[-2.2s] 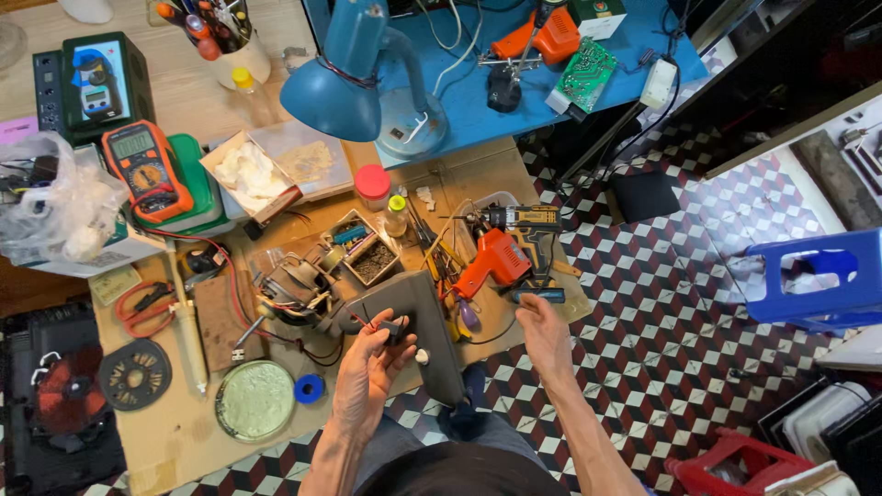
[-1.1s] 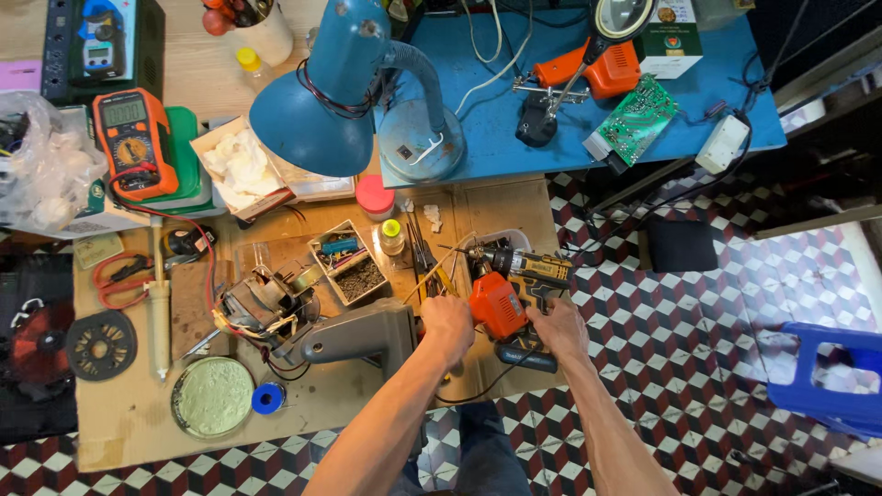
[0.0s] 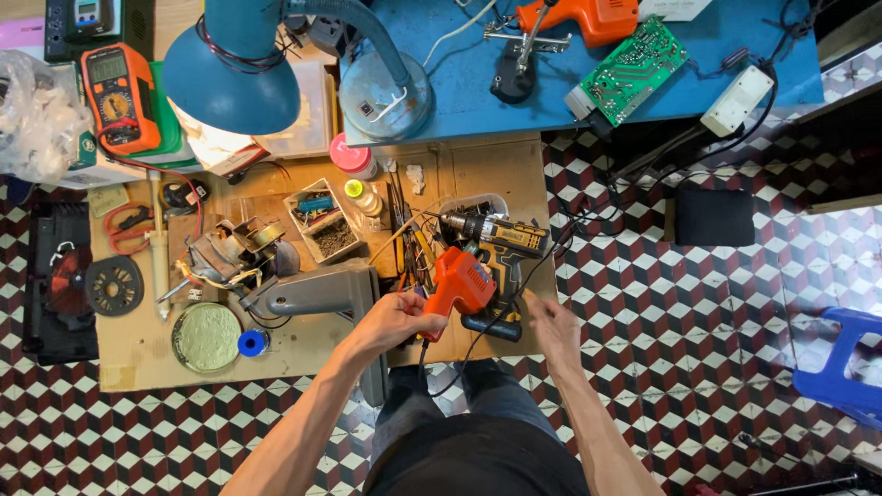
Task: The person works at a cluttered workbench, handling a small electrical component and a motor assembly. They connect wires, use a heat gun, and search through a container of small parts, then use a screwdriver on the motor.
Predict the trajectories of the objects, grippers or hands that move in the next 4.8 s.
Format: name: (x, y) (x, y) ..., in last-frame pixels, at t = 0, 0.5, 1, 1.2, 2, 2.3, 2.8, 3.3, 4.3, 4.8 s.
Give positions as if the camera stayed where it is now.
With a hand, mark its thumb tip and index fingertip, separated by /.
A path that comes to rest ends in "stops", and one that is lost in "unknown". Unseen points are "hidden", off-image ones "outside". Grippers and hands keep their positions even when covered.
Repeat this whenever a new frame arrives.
orange soldering gun: (459, 284) (459, 286) (426, 321) (424, 327) (459, 358) (454, 345) (453, 329) (445, 323) (448, 346) (448, 346)
yellow and black cordless drill: (510, 248) (510, 248) (509, 244) (515, 241) (515, 172) stops
paintbrush with orange handle: (499, 292) (499, 292) (499, 292) (499, 292) (499, 292) (471, 262) (482, 254) (437, 250) (310, 344) (482, 193)
left hand: (443, 320)/(435, 319) (447, 353)/(447, 341) (433, 387)/(430, 375) (430, 395)/(428, 382) (439, 404)/(440, 394) (433, 386)/(435, 376) (436, 365)/(433, 355) (397, 341)/(398, 338) (258, 373)/(273, 373) (323, 356)/(336, 360)
right hand: (532, 298)/(528, 304) (593, 353)/(602, 360) (483, 275)/(516, 264) (496, 271)/(519, 271) (501, 222)/(516, 209) (514, 307)/(523, 291) (510, 271)/(515, 263) (467, 261)/(473, 259) (371, 374)/(370, 361) (516, 217)/(519, 210)

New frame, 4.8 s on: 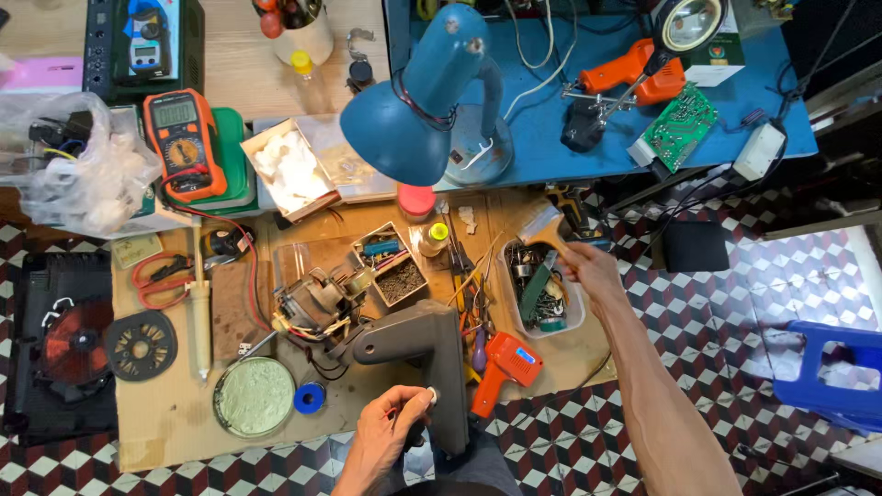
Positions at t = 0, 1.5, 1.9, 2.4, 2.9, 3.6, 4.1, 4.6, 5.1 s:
paintbrush with orange handle: (546, 231) (497, 238) stops
green-handled knife: (536, 287) (569, 355) stops
orange-handled pliers: hidden (542, 296) (542, 296) (542, 296) (547, 295) (606, 350) (583, 364) (581, 378) (490, 338)
metal motor rotor with shaft: hidden (518, 287) (518, 287) (518, 287) (525, 287) (599, 323) (588, 340) (585, 346) (619, 353)
left hand: (428, 395)/(432, 400) (503, 380)/(499, 388) (503, 378)/(498, 388) (499, 379)/(497, 388) (493, 380)/(492, 388) (504, 386)/(499, 397) (502, 392)/(498, 402) (506, 395)/(501, 405) (506, 388)/(502, 396)
right hand: (568, 252)/(565, 245) (575, 352)/(584, 349) (581, 328)/(583, 326) (517, 314)/(528, 312) (533, 312)/(533, 326) (589, 355)/(581, 355) (567, 370)/(558, 376) (576, 379)/(564, 379) (547, 366)/(556, 355)

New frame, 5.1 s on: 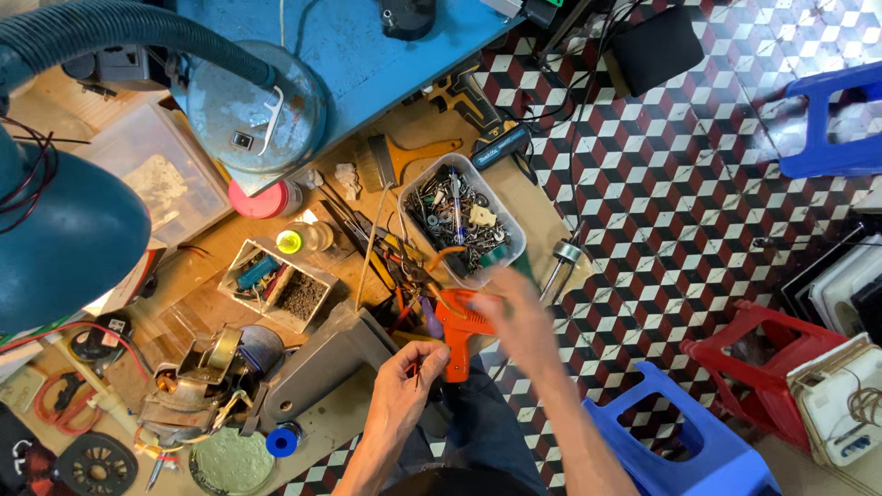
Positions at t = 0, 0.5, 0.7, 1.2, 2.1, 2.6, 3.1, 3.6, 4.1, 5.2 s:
orange-handled pliers: (438, 265) (419, 287) stops
metal motor rotor with shaft: (566, 254) (571, 246) (517, 189) (403, 144) (406, 163) stops
left hand: (445, 351)/(450, 353) (450, 353)/(453, 354) (448, 346)/(451, 350) (428, 323)/(435, 327) (443, 302)/(444, 302) (438, 305)/(441, 304) (432, 310)/(436, 308) stops
right hand: (487, 304)/(497, 281) (564, 269)/(574, 266) (528, 218)/(539, 206) (429, 125)/(413, 115) (446, 210)/(438, 185) (469, 233)/(462, 227) (446, 181)/(449, 170) (449, 197)/(449, 192) (465, 225)/(463, 217) (457, 213)/(459, 195)

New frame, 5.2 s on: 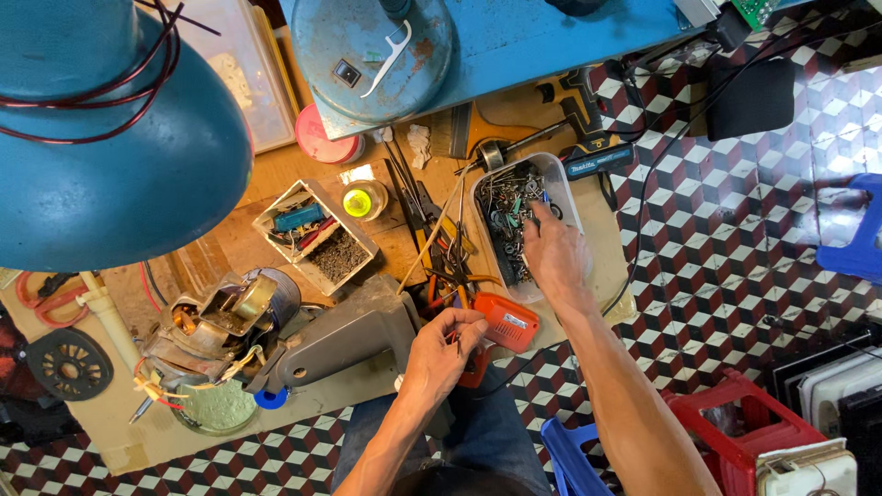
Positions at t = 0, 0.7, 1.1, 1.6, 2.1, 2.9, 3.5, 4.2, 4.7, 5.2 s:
left hand: (482, 325)/(482, 323) (476, 325)/(479, 322) (477, 324)/(480, 322) (478, 325)/(479, 321) (478, 327)/(479, 325) (478, 330)/(481, 328) (478, 327)/(479, 322) (514, 299)/(514, 292) (518, 286)/(518, 279) (548, 258)/(541, 247)
right hand: (528, 223)/(534, 204) (533, 202)/(533, 193) (528, 198)/(528, 202) (525, 201)/(535, 191) (527, 199)/(536, 188) (530, 203)/(541, 186) (526, 199)/(531, 196) (550, 224)/(545, 219) (565, 228)/(551, 216) (570, 227)/(565, 222)

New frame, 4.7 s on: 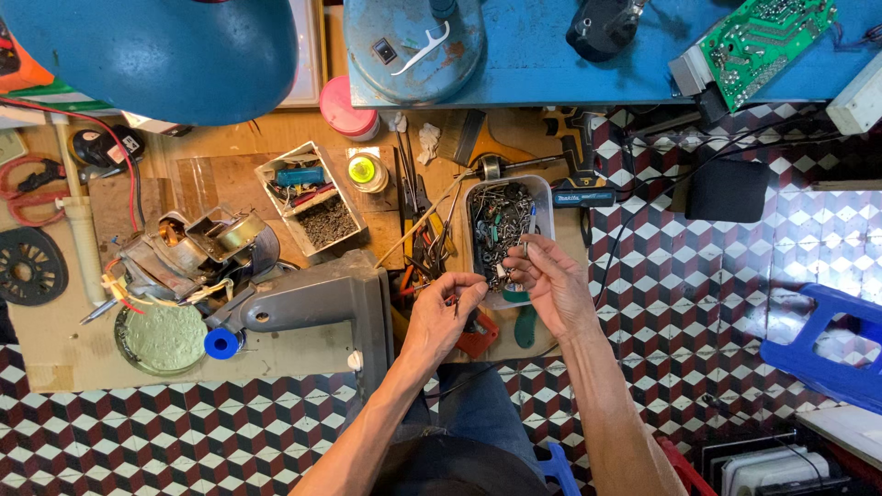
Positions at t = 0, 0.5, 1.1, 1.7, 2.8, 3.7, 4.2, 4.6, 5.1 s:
small black capacitor with wires: hidden (487, 282) (519, 290) (542, 283) (546, 271) (513, 267) (512, 264) (514, 271) hidden
small screw: (522, 248) (525, 257) (528, 251) (540, 244) (543, 231) (498, 227) (498, 111) outside outside
left hand: (481, 291)/(483, 287) (515, 273)/(511, 264) (515, 260)/(521, 257) (528, 254)/(534, 249) (538, 243)/(538, 228) (487, 231)/(500, 230) (488, 231)/(505, 226) (499, 243)/(513, 238) (523, 273)/(485, 249)
right hand: (536, 252)/(526, 239) (540, 251)/(537, 247) (552, 245)/(533, 244) (554, 246)/(538, 239) (556, 233)/(543, 224) (514, 235)/(496, 221) (519, 153)/(515, 142) (528, 6)/outside (519, 230)/(496, 200)

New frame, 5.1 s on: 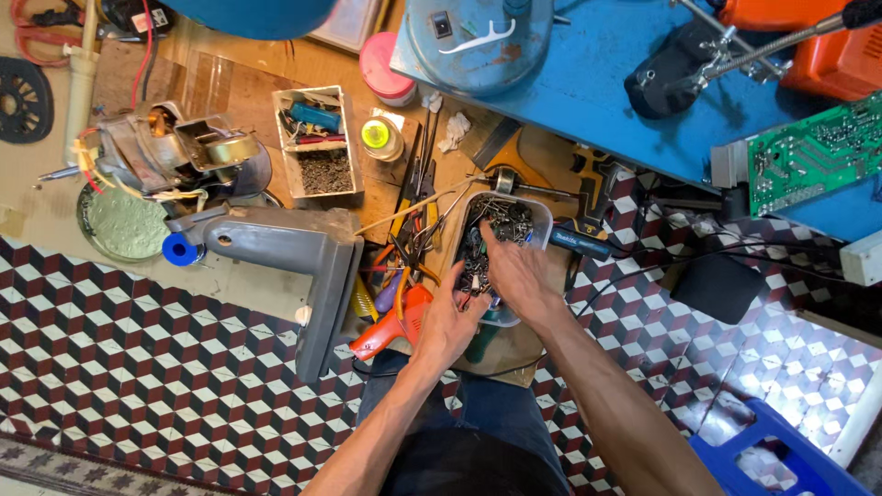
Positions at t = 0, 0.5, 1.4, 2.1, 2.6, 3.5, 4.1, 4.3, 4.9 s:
left hand: (485, 304)/(458, 267) (495, 279)/(462, 230) (498, 309)/(465, 259) (487, 313)/(466, 280) stops
right hand: (497, 262)/(488, 225) (516, 267)/(512, 258) (516, 244)/(511, 231) (517, 247)/(511, 233) (517, 252)/(520, 226) (515, 264)/(500, 249) (513, 258)/(501, 252) (520, 248)/(506, 232) (515, 233)/(518, 235)

